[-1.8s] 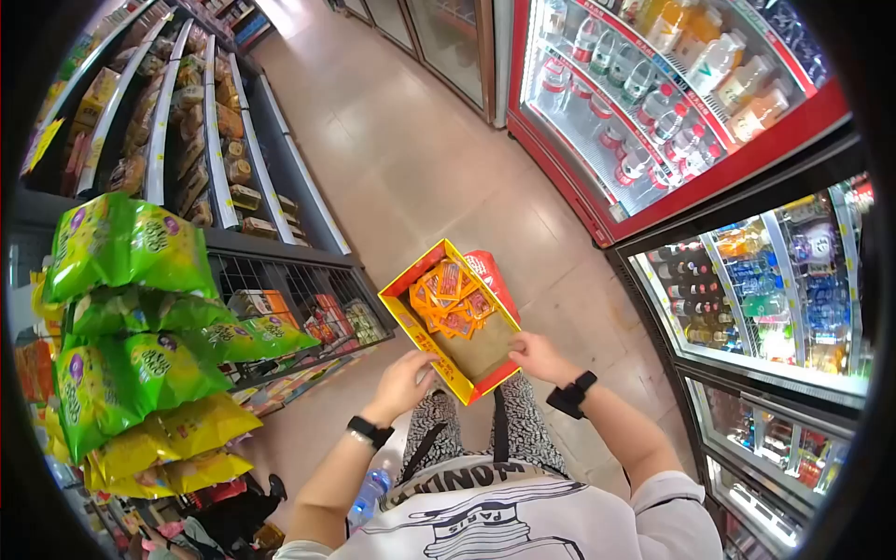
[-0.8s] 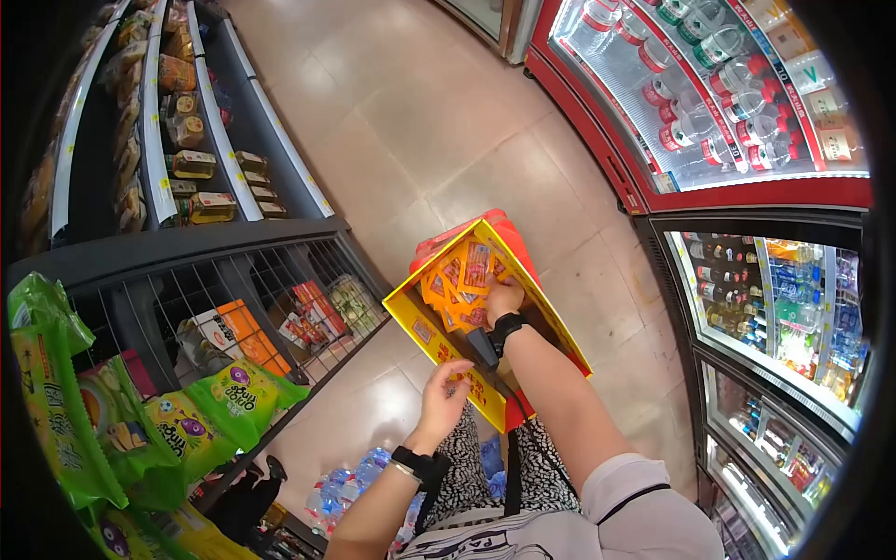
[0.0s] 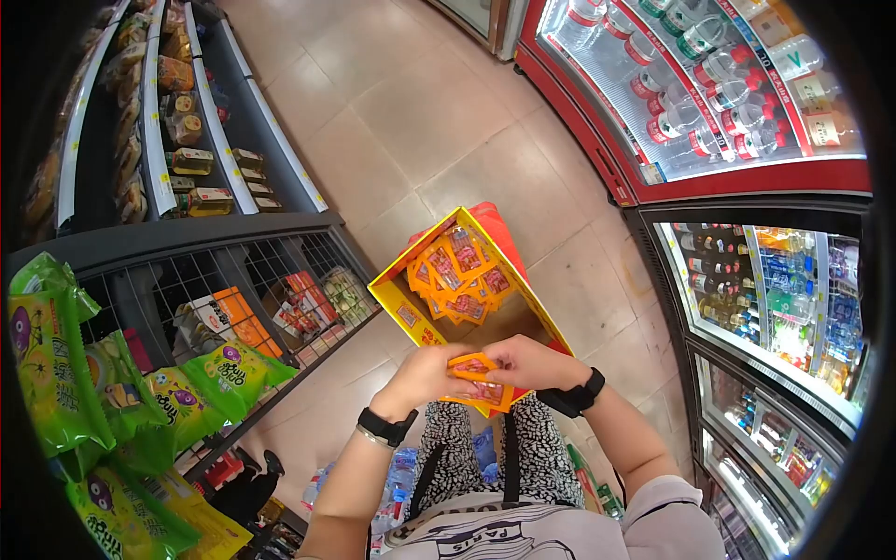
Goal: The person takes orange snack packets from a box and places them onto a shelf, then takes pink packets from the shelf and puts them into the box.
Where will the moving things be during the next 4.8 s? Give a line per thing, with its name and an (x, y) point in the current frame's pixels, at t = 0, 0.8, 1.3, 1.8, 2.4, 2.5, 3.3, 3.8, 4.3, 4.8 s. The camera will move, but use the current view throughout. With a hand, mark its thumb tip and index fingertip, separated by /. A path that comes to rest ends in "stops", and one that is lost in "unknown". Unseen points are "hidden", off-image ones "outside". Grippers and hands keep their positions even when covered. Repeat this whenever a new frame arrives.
stack of orange snack packets: (477, 381) (411, 382) (390, 370) (492, 429) (509, 487) (498, 504) outside outside hidden hidden
left hand: (474, 383)/(471, 342) (408, 385)/(406, 371) (388, 374)/(389, 360) (459, 437)/(471, 411) (528, 546)/(507, 504) outside/(496, 526) outside outside unknown
right hand: (489, 380)/(492, 373) (474, 264)/(479, 269) (503, 317)/(500, 310) (544, 454)/(559, 437) (522, 524)/(531, 495) (507, 552)/(508, 517) outside outside unknown

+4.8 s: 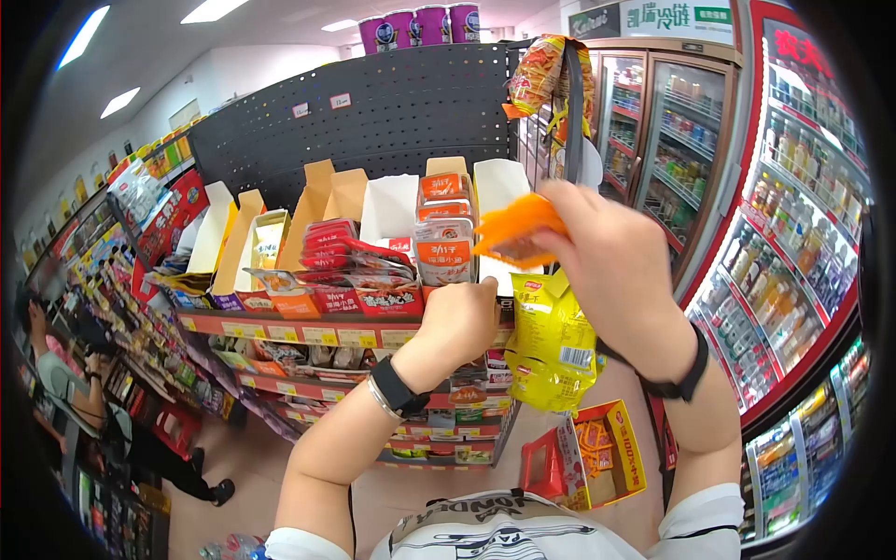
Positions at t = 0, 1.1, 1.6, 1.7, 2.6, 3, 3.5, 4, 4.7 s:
stack of orange snack packets: (519, 232) hidden (499, 220) (499, 220) hidden hidden hidden hidden hidden
stack of orange snack packets: hidden hidden hidden hidden hidden hidden hidden (591, 447) (616, 469)
left hand: (497, 310)/(487, 297) (500, 331)/(485, 298) (477, 415)/(490, 386) (473, 443)/(484, 432) (603, 454)/(604, 447) (591, 453)/(595, 442) (587, 462)/(593, 448) (589, 461)/(594, 449) (615, 465)/(627, 447)
right hand: (552, 236)/(559, 213) (489, 180)/(487, 178) (577, 411)/(587, 393) (598, 452)/(607, 441) (633, 499)/(631, 498) (607, 467)/(605, 469) (585, 446)/(587, 451) (593, 455)/(593, 457) (620, 468)/(619, 465)

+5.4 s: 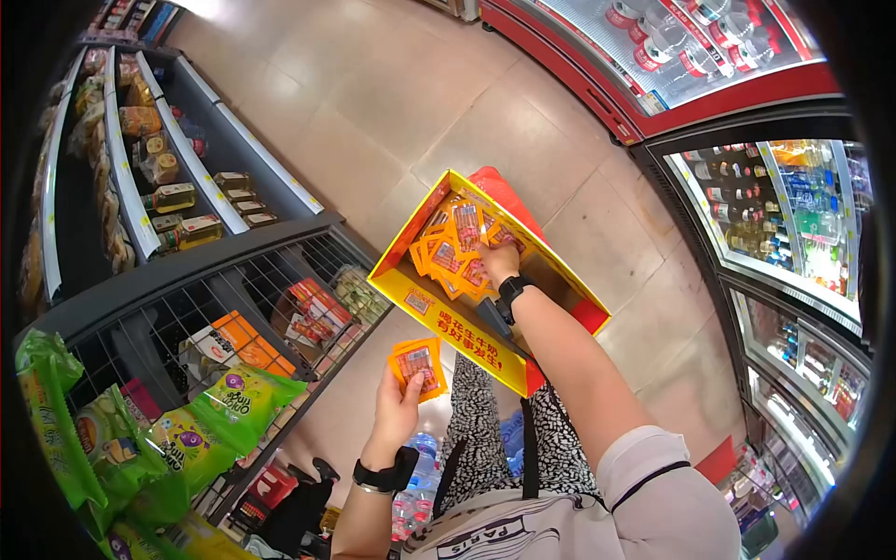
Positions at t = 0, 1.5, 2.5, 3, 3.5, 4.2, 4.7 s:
stack of orange snack packets: (417, 368) (437, 381) outside outside outside outside hidden
left hand: (421, 374)/(415, 354) (436, 385)/(434, 358) outside unknown
right hand: (475, 243)/(481, 248) (559, 373)/(549, 359) outside outside unknown

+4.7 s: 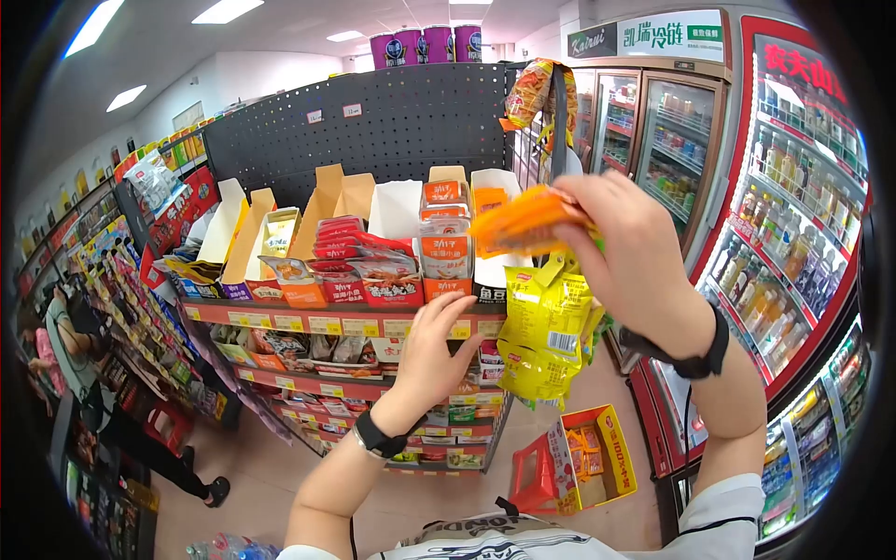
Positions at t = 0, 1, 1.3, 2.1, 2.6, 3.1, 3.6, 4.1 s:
stack of orange snack packets: (529, 224) (501, 196) (489, 208) (489, 203) (489, 200) (496, 226) (496, 226) hidden
left hand: (475, 337)/(471, 298) (458, 304)/(461, 280) (495, 302)/(497, 270) (497, 322)/(492, 295) (498, 324)/(495, 292) (481, 374)/(492, 355) (480, 468)/(495, 456) (566, 483)/(569, 468)
right hand: (570, 229)/(567, 201) (497, 172)/(500, 170) (487, 174)/(489, 172) (484, 199)/(486, 199) (485, 228)/(484, 225) (545, 391)/(546, 376) (585, 517)/(591, 508) (645, 516)/(647, 509)

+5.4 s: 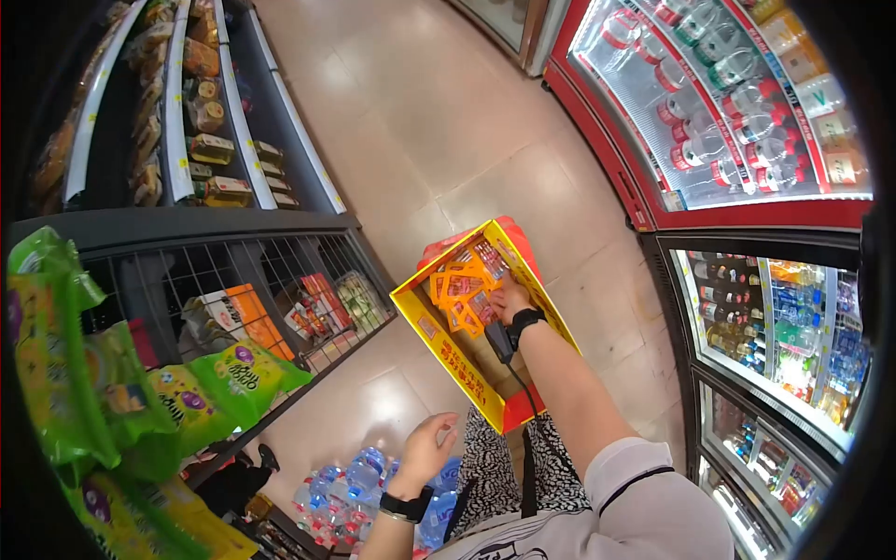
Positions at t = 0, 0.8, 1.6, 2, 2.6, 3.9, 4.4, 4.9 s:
stack of orange snack packets: (476, 304) (449, 392) (432, 414) (428, 415) (429, 429) (431, 434) (427, 438) (418, 489)
left hand: (456, 433)/(455, 418) (457, 385)/(462, 367) (432, 406)/(443, 399) (429, 407)/(442, 396) (383, 422)/(446, 412) (401, 424)/(444, 412) (394, 425)/(442, 417) (350, 482)/(434, 460)
right hand: (500, 267)/(495, 279) (480, 390)/(469, 396) (514, 312)/(515, 312) (487, 323)/(493, 324) (508, 330)/(515, 324) (497, 315)/(506, 308) (511, 320)/(517, 317) (560, 430)/(558, 413)

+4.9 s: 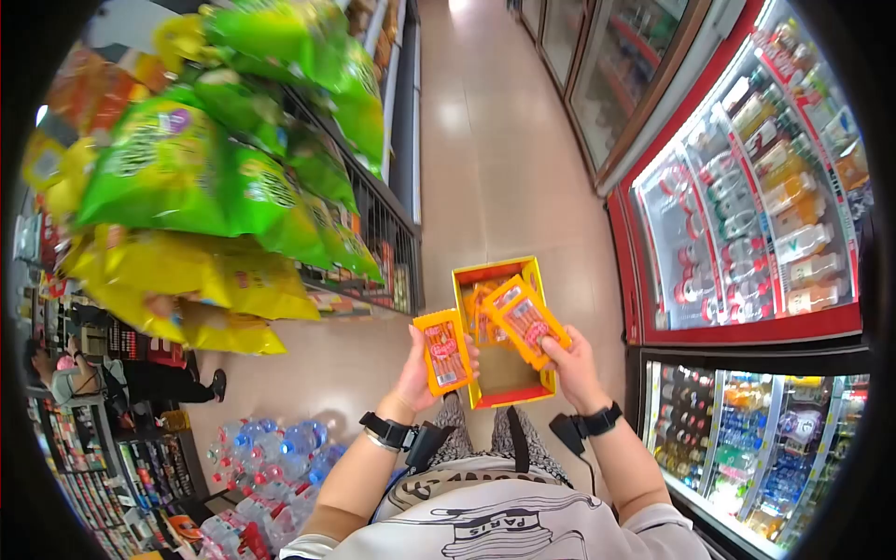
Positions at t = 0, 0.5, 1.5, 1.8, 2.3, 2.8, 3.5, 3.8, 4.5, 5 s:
stack of orange snack packets: (444, 351) (521, 395) (334, 502) (233, 508) (148, 478) hidden (104, 145) (153, 132) (125, 161) hidden
left hand: (407, 324)/(464, 335) (472, 332)/(559, 345) (350, 488)/(380, 466) (247, 507)/(264, 493) (163, 492)/(165, 468) (85, 324)/(87, 259) (122, 296)/(100, 237) (123, 307)/(100, 244) (134, 293)/(100, 237) (168, 354)/(157, 341)
right hand: (544, 340)/(545, 334) (589, 380)/(601, 352) (292, 502)/(263, 476) (214, 510)/(202, 491) (144, 482)/(124, 457) unknown

